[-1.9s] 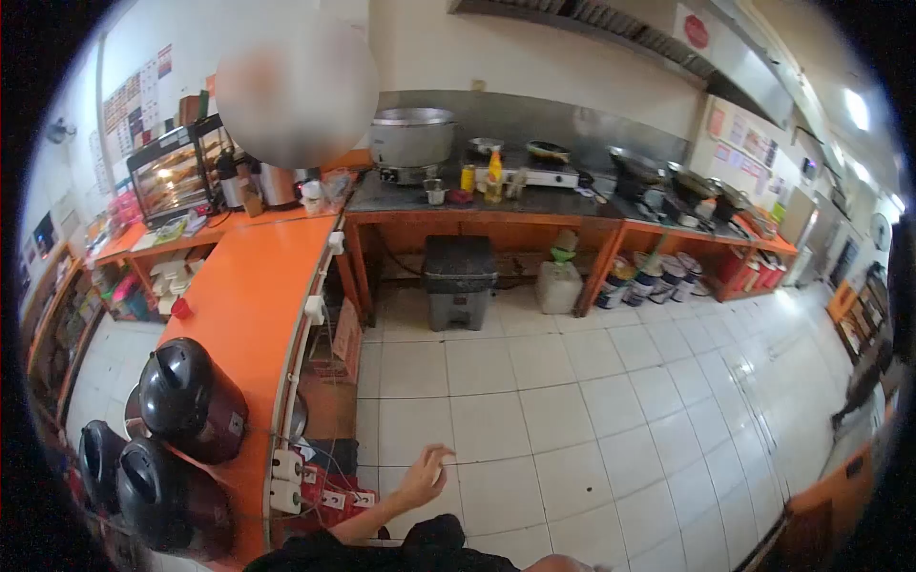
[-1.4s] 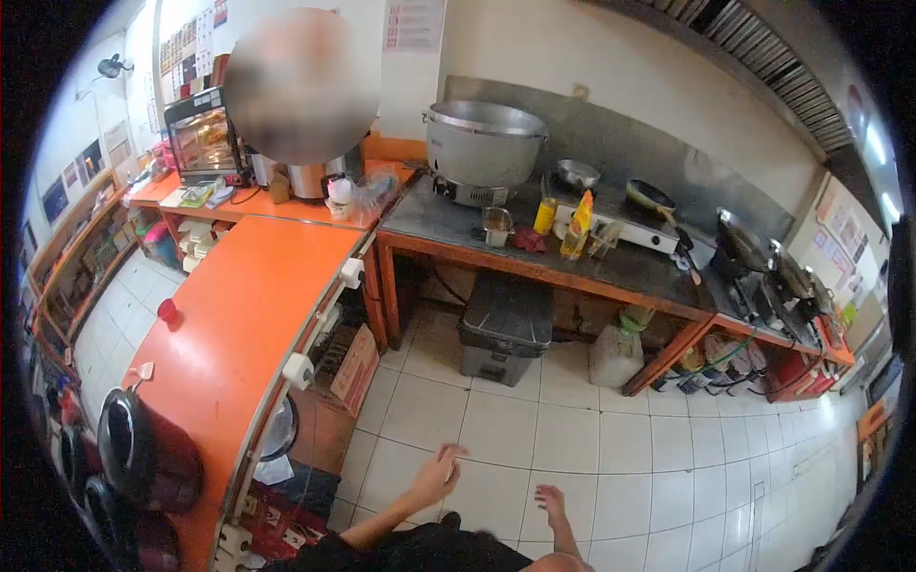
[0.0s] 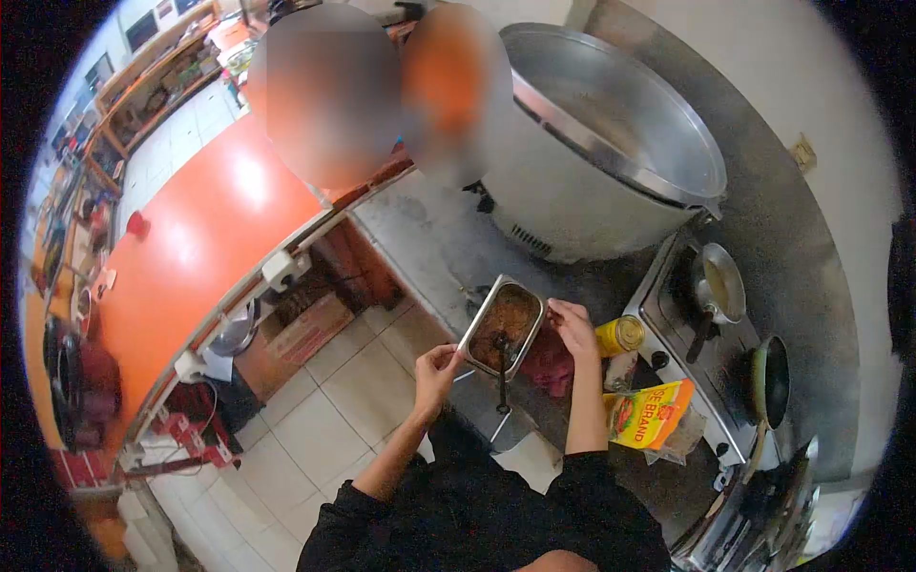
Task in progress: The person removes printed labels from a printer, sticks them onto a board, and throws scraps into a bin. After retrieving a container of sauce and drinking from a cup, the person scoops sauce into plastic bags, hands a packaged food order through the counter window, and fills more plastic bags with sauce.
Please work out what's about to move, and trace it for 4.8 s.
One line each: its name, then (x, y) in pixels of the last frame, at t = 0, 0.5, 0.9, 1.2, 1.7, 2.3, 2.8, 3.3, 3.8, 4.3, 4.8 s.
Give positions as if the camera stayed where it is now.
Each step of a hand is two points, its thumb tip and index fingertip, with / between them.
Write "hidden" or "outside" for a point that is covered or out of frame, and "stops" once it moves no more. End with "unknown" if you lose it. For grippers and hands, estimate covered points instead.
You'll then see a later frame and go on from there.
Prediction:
steel sauce pan with black ladle: (504, 327) (290, 484) (190, 543) (166, 564) (139, 558) (79, 462) (61, 401) (62, 330) (61, 262) (75, 209) (72, 196)
left hand: (460, 348)/(459, 345) (271, 506)/(273, 497) (200, 568)/(200, 564) outside outside (79, 476)/(81, 475) (56, 407)/(58, 406) (55, 330)/(58, 330) (58, 271)/(60, 267) (70, 220)/(72, 217) (68, 211)/(69, 208)
right hand: (552, 300)/(547, 301) (321, 442)/(320, 441) (178, 507)/(183, 509) (148, 534)/(153, 536) (125, 532)/(130, 535) (78, 445)/(81, 447) (66, 393)/(69, 395) (71, 326)/(72, 327) (66, 252)/(67, 254) (80, 199)/(81, 200) (78, 183)/(78, 185)

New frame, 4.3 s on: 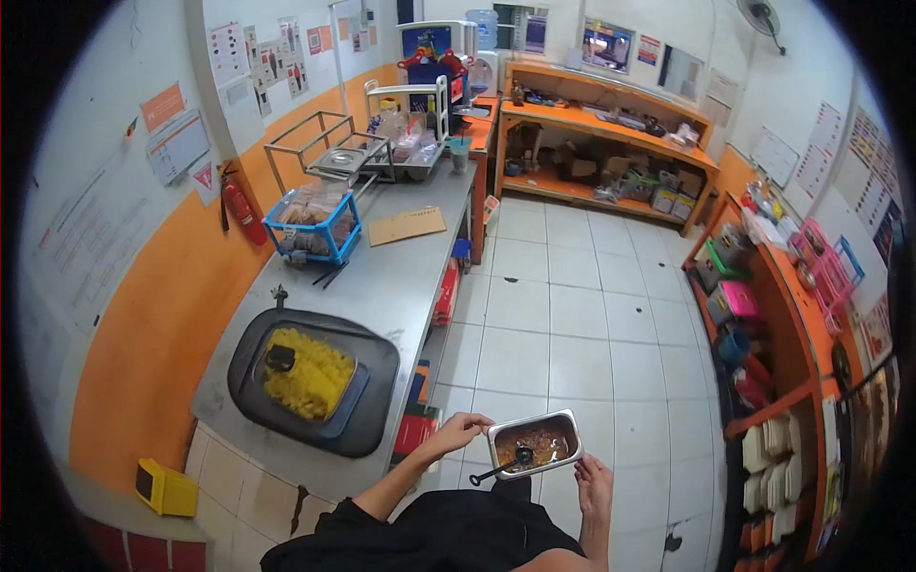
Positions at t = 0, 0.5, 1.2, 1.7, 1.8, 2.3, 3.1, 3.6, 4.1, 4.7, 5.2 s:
steel sauce pan with black ladle: (535, 445) (479, 291) (381, 266) (379, 268) (379, 268) (379, 268) (379, 268) (379, 268) (379, 268) (379, 268) hidden
brown cardboard sheet: (406, 225) (406, 225) (406, 225) (417, 222) (423, 196) (397, 136) (388, 150) stops
teal-rimmed drink cup with straw: (458, 150) (458, 150) (458, 150) (458, 150) (458, 150) (459, 151) (461, 154) (450, 140) (452, 101) (480, 105) (545, 120)
left hand: (476, 427)/(490, 422) (443, 320)/(445, 309) (389, 293)/(386, 295) (384, 280)/(368, 285) (393, 261)/(377, 268) (439, 223)/(426, 238) (403, 151)/(396, 156) (448, 124)/(436, 118) (477, 94)/(474, 89) (494, 118)/(468, 102) (546, 139)/(543, 119)
right hand: (586, 451)/(581, 451) (511, 269)/(507, 275) (368, 236)/(369, 240) (423, 212)/(423, 209) (431, 186)/(428, 186) (399, 130)/(400, 125) (455, 166)/(465, 155) (454, 156)/(439, 145) (457, 142)/(439, 129) (477, 131)/(474, 113) (538, 140)/(548, 126)

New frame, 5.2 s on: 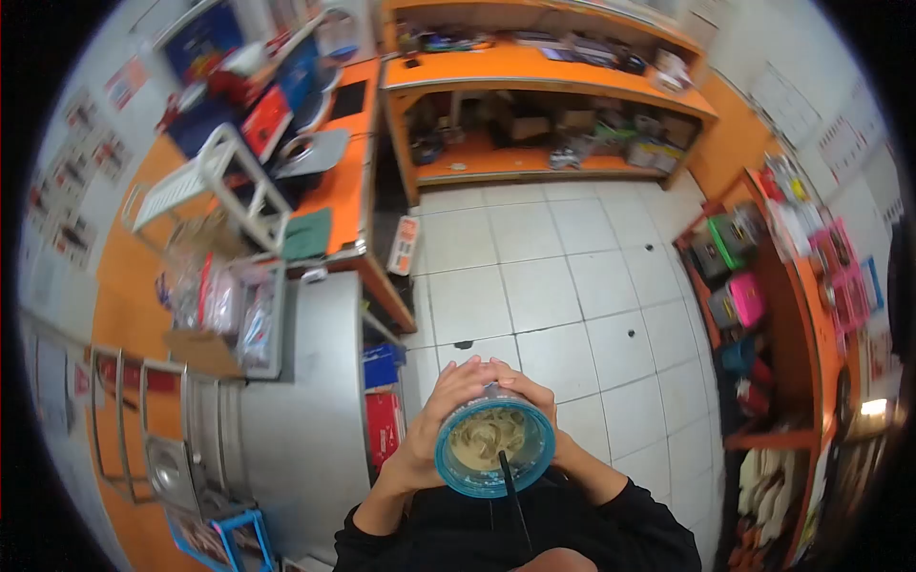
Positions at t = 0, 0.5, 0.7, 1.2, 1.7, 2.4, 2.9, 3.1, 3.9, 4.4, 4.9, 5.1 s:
teal-rimmed drink cup with straw: (495, 443) (802, 411) (824, 419) (851, 393) (860, 362) (864, 329) (857, 319) (856, 320) (854, 318) (835, 358) (750, 381) (652, 420)
left hand: (500, 452)/(481, 378) (776, 429)/(800, 377) (800, 442)/(825, 395) (836, 409)/(852, 378) (849, 376)/(860, 349) (857, 340)/(862, 317) (850, 333)/(854, 308) (849, 333)/(853, 308) (845, 327)/(851, 306) (826, 357)/(828, 357) (766, 370)/(749, 394) (679, 396)/(632, 443)
right hand: (474, 430)/(501, 377) (745, 450)/(797, 390) (779, 475)/(803, 432) (838, 444)/(838, 433) (848, 408)/(844, 404) (849, 310)/(849, 308) (845, 310)/(844, 310) (847, 312)/(846, 313) (814, 302)/(817, 294) (730, 362)/(722, 356) (736, 353)/(711, 347) (664, 416)/(605, 420)

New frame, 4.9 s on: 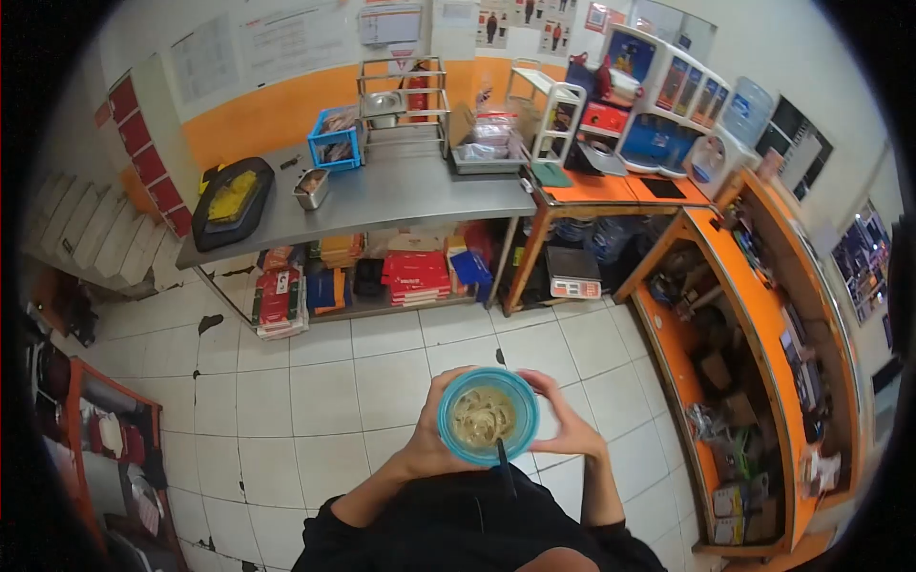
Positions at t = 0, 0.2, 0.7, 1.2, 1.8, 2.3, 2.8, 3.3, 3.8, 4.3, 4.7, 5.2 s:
teal-rimmed drink cup with straw: (487, 415) (456, 296) (495, 183) (511, 173) stops
stack of small clear plastic bags: hidden hidden (514, 144) (514, 144) (516, 122) (432, 130) (376, 156) (358, 211) (379, 222) (383, 226) (403, 199) (375, 202)
clear plastic wrapper with label: hidden hidden hidden hidden (515, 121) (431, 125) (374, 149) (354, 204) (373, 215) (379, 216) (372, 205) hidden
left hand: (499, 460)/(473, 367) (476, 330)/(440, 266) (454, 187)/(439, 163) (469, 149)/(461, 137) (488, 139)/(477, 128) (444, 137)/(423, 116) (384, 157)/(377, 135) (377, 202)/(376, 185) (360, 221)/(354, 221) (364, 216)/(364, 218) (356, 206)/(357, 208) (359, 209)/(358, 211)
right hand: (521, 440)/(527, 373) (454, 345)/(456, 289) (479, 194)/(504, 183) (526, 190)/(528, 170) (520, 119)/(522, 119) (438, 117)/(437, 114) (385, 150)/(380, 142) (370, 203)/(365, 201) (381, 211)/(382, 216) (383, 212)/(384, 216) (411, 183)/(412, 189) (383, 187)/(385, 190)

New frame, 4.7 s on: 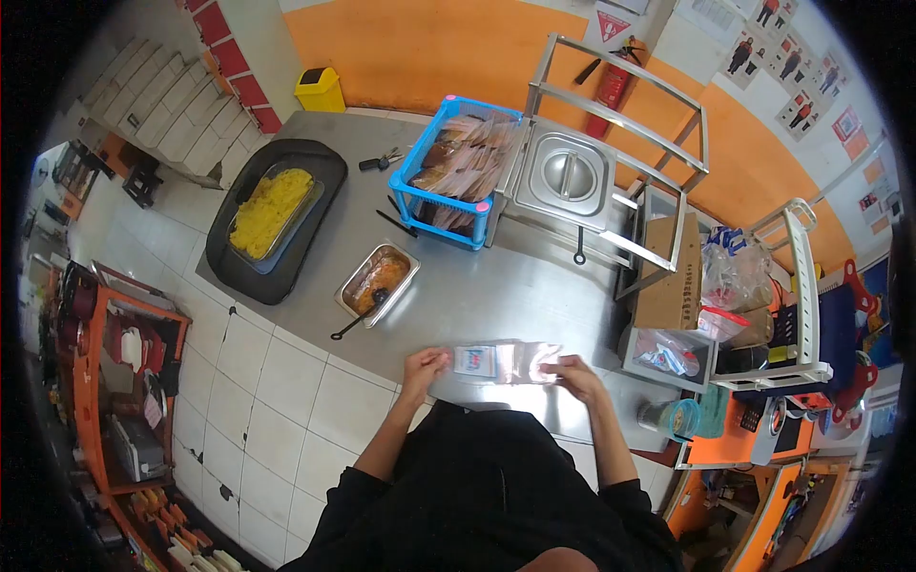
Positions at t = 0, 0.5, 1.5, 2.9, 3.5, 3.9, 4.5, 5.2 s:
stack of small clear plastic bags: (521, 362) (481, 331) (488, 331) (483, 329) (483, 329) (480, 329) (482, 324) (489, 327)
clear plastic wrapper with label: (469, 360) hidden hidden (580, 329) hidden hidden hidden hidden
left hand: (444, 353)/(446, 348) (450, 345)/(448, 338) (496, 336)/(489, 319) (400, 345)/(402, 313) (477, 372)/(487, 352) (428, 347)/(431, 338) (431, 345)/(429, 321) (460, 355)/(456, 346)
right hand: (542, 366)/(541, 365) (500, 334)/(502, 333) (513, 334)/(518, 306) (594, 352)/(604, 339) (699, 335)/(691, 355) (492, 344)/(497, 333) (465, 342)/(465, 329) (460, 369)/(466, 362)

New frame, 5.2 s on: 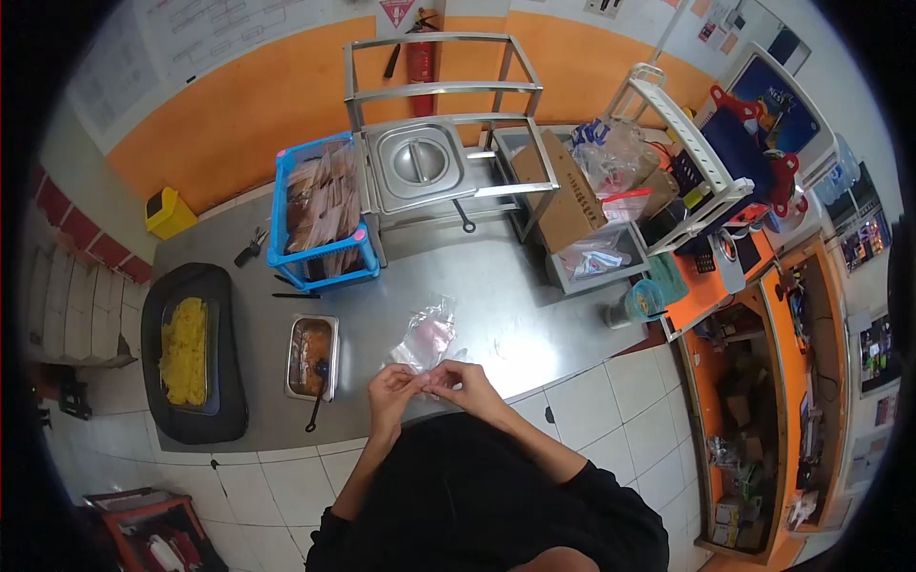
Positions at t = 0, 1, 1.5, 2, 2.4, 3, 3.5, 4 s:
single clear plastic bag: (425, 386) (427, 371) (415, 364) (316, 436) (317, 417) (374, 383) (356, 347) (356, 347)
left hand: (421, 374)/(412, 368) (424, 359)/(416, 351) (413, 378)/(415, 371) (326, 466)/(317, 464) (346, 426)/(342, 425) (389, 379)/(385, 377) (387, 368)/(383, 366) (379, 388)/(373, 384)
right hand: (429, 386)/(430, 376) (432, 364)/(440, 364) (428, 359)/(441, 357) (368, 431)/(346, 408) (390, 392)/(369, 385) (404, 378)/(371, 351) (419, 322)/(397, 315) (391, 326)/(377, 324)

